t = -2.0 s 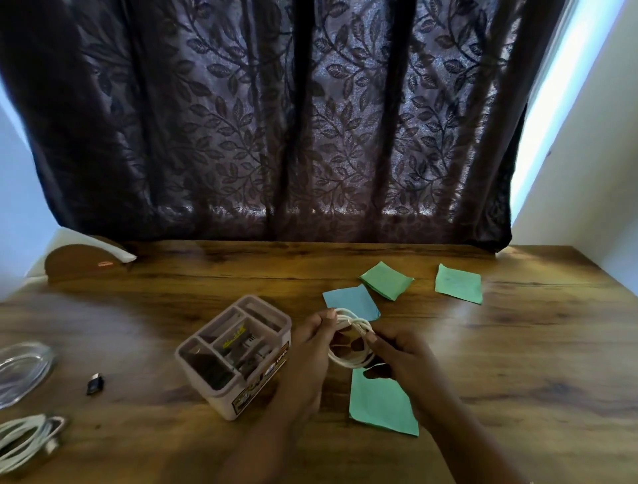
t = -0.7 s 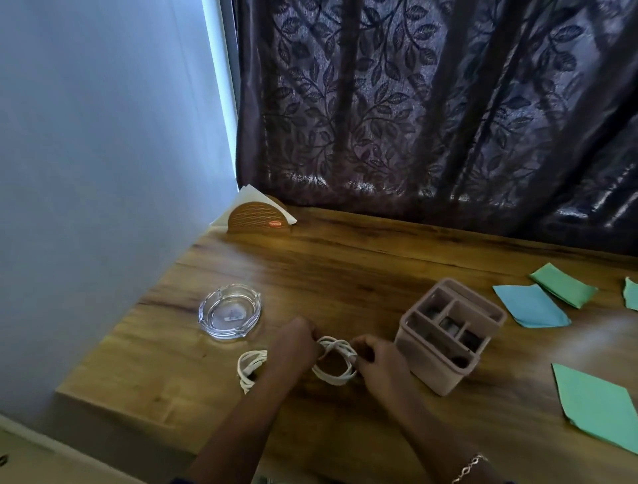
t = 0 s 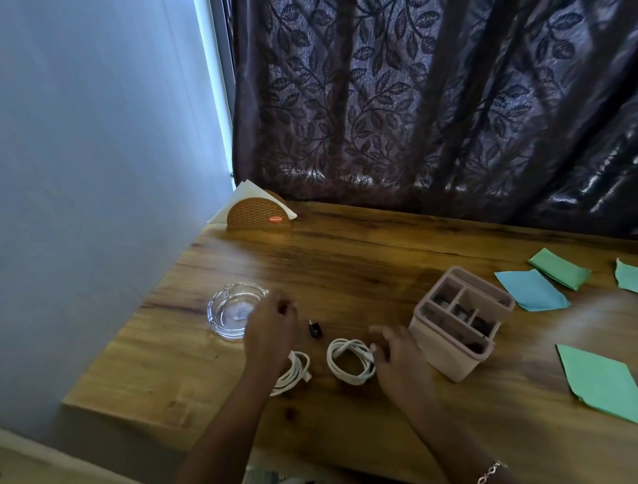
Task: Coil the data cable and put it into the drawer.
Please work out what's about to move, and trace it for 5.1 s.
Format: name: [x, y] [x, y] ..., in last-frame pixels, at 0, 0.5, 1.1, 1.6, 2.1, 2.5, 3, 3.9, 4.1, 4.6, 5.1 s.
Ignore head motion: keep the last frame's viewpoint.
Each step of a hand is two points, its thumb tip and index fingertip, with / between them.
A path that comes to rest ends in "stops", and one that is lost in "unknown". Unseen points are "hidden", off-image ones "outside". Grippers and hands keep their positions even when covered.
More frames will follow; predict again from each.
clear glass ashtray: [236, 310] [236, 310] [210, 341] [208, 346] stops
small black USB adapter: [315, 329] [315, 329] [315, 329] [313, 323] [312, 317] [356, 331] [406, 384] [407, 391] stops
wooden desk drawer: hidden [257, 475] [257, 475] [257, 475] [257, 475] [257, 475] [257, 475] [257, 475] outside [330, 476] outside
left hand: [289, 302]/[293, 298] [210, 291]/[218, 298] [161, 310]/[191, 328] [193, 321]/[174, 314] [327, 375]/[298, 362] [360, 393]/[333, 357] [368, 394]/[339, 359] [278, 471]/[304, 483] [255, 460]/[289, 463] [246, 466]/[286, 469] outside
right hand: [372, 337]/[367, 319] [271, 285]/[260, 294] [231, 314]/[219, 328] [245, 317]/[247, 316] [307, 318]/[306, 316] [352, 335]/[350, 320] [397, 386]/[393, 362] outside outside outside outside

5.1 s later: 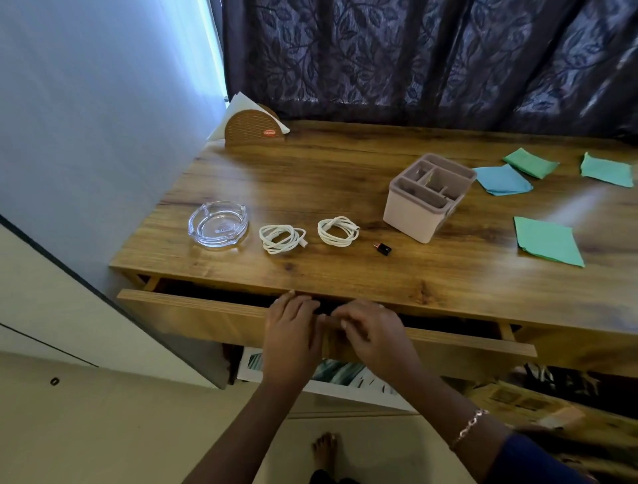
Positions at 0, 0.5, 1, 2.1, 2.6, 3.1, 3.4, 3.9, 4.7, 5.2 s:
clear glass ashtray: [218, 224] [218, 224] [218, 224] [218, 224] [218, 224] [214, 225] [198, 246] [151, 372] [145, 415] [154, 414]
wooden desk drawer: [324, 334] [323, 353] [316, 387] [276, 391] stops
left hand: [318, 314]/[317, 312] [324, 330]/[320, 332] [312, 388]/[292, 403] [288, 396]/[291, 380] [211, 252]/[197, 236] [171, 209]/[203, 218] [121, 224]/[176, 238] [95, 331]/[131, 346] [137, 369]/[160, 386] [233, 305]/[211, 253]
right hand: [341, 318]/[328, 310] [338, 322]/[334, 341] [339, 360]/[333, 414] [306, 409]/[308, 427] [251, 264]/[246, 258] [227, 180]/[219, 206] [216, 196]/[220, 209] [184, 339]/[165, 346] [179, 386]/[173, 386] [248, 281]/[253, 260]

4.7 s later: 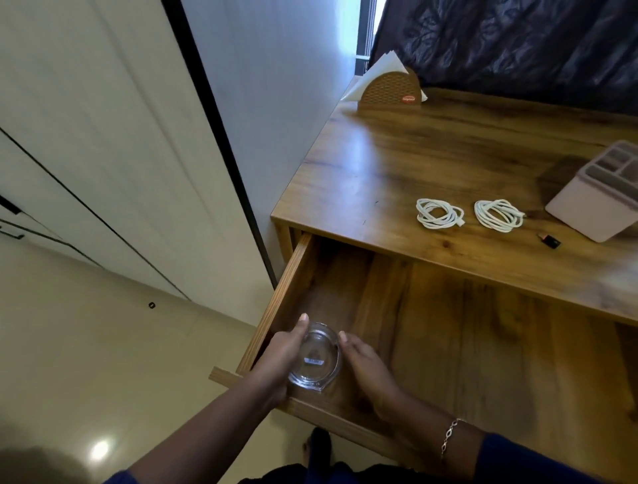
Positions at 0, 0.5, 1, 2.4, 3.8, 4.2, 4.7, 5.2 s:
coiled white data cable: [498, 215] [498, 215] [498, 215] [498, 215] [495, 214] [471, 340] [427, 404] [439, 410]
coiled white data cable: [440, 214] [440, 214] [428, 212] [371, 390] stops
left hand: [309, 315]/[316, 333] [406, 273]/[384, 219] [434, 239]/[414, 189] [377, 316]/[384, 285] [472, 257]/[460, 206] [454, 316]/[451, 247] [441, 345]/[439, 286] [457, 339]/[454, 282]
right hand: [339, 337]/[328, 335] [417, 252]/[419, 232] [419, 226]/[425, 199] [375, 399]/[352, 369] [477, 229]/[487, 196] [451, 350]/[453, 305] [425, 419]/[408, 366] [441, 391]/[420, 354]

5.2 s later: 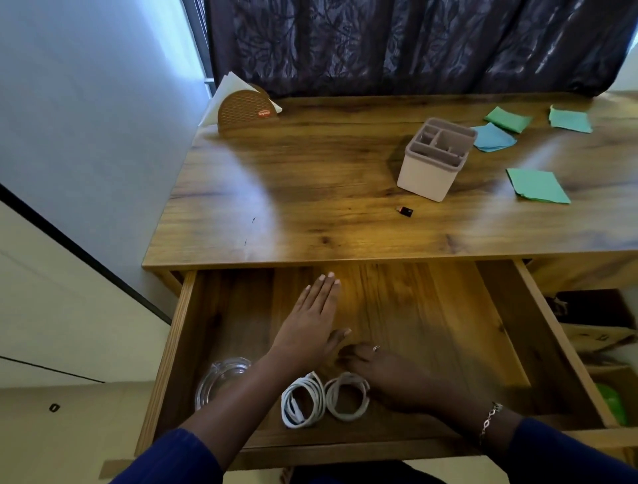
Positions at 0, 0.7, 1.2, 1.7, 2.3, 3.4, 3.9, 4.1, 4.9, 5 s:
small black USB adapter: [405, 212] [406, 211] [404, 216] [395, 358] hidden hidden hidden hidden hidden hidden
wooden desk drawer: [374, 359] [374, 359] [374, 359] [374, 359] [374, 359] [364, 379] [362, 323] [364, 307] [367, 268] [381, 259]
left hand: [352, 323]/[337, 273] [393, 262]/[368, 213] [390, 268]/[359, 222] [390, 304]/[357, 255] [369, 346]/[343, 298] [351, 352]/[327, 329] [333, 295]/[322, 271] [353, 283]/[333, 238] [337, 285]/[335, 244] [340, 283]/[338, 243]
right hand: [356, 376]/[331, 349] [410, 211]/[398, 195] [406, 213]/[399, 207] [394, 365]/[388, 358] [377, 391]/[377, 378] [371, 362]/[370, 342] [331, 325]/[346, 280] [331, 302]/[348, 255] [334, 271]/[335, 233] [334, 274]/[336, 235]

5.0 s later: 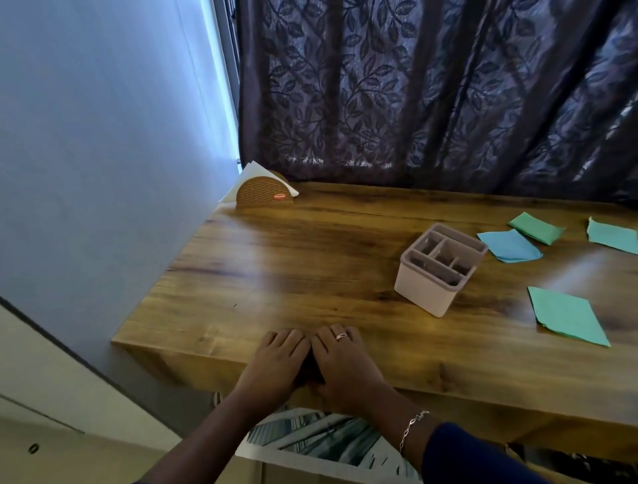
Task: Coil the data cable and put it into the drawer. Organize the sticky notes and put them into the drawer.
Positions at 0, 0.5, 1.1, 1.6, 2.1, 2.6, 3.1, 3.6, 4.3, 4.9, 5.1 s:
flat mint green sticky note pad: [567, 315] [567, 315] [567, 315] [567, 315] [567, 316] [530, 269] [490, 238] [503, 237] [379, 249] [216, 309] [198, 309]
blue sticky note pad: [509, 247] [509, 247] [509, 247] [509, 247] [509, 247] [509, 247] [523, 252] [560, 224] [447, 243] [282, 308] [264, 308]
left hand: [310, 397]/[312, 350] [378, 342]/[364, 319] [510, 322]/[505, 320] [561, 339]/[546, 343] [577, 324]/[555, 329] [527, 258]/[527, 260] [499, 232]/[481, 236] [513, 228]/[499, 228] [374, 243]/[375, 239] [190, 311]/[192, 305] [168, 305]/[162, 298]
right hand: [302, 387]/[309, 342] [371, 339]/[365, 314] [509, 303]/[500, 301] [568, 305]/[567, 284] [563, 308]/[577, 292] [552, 240]/[553, 239] [529, 241]/[530, 243] [551, 228]/[554, 228] [451, 247]/[451, 237] [296, 307]/[301, 305] [279, 306]/[287, 303]

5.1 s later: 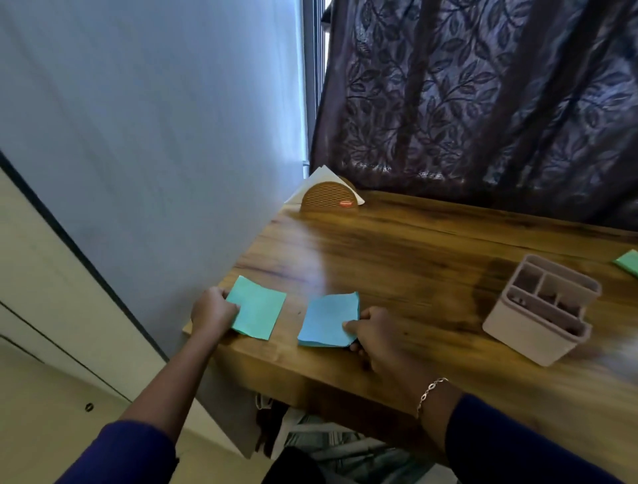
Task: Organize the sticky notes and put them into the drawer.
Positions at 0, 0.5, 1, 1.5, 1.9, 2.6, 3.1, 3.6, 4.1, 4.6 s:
blue sticky note pad: [329, 320] [316, 325] [305, 322] stops
curled green sticky note pad: [629, 261] [629, 261] [629, 261] [629, 261] [629, 261] outside [635, 278] outside outside [504, 245]
green sticky note with scribbles: outside outside outside outside outside outside outside outside outside [595, 253]
left hand: [235, 303]/[228, 295] [243, 305]/[230, 294] [408, 312]/[394, 298] [633, 277]/[602, 254] outside outside/[619, 252] [633, 276]/[601, 250] [630, 249]/[613, 247] [629, 217]/[618, 215] [484, 232]/[477, 229]
right hand: [345, 321]/[352, 319] [328, 319]/[354, 308] [438, 316]/[442, 292] outside/[636, 299] outside outside outside outside outside [619, 268]/[619, 265]

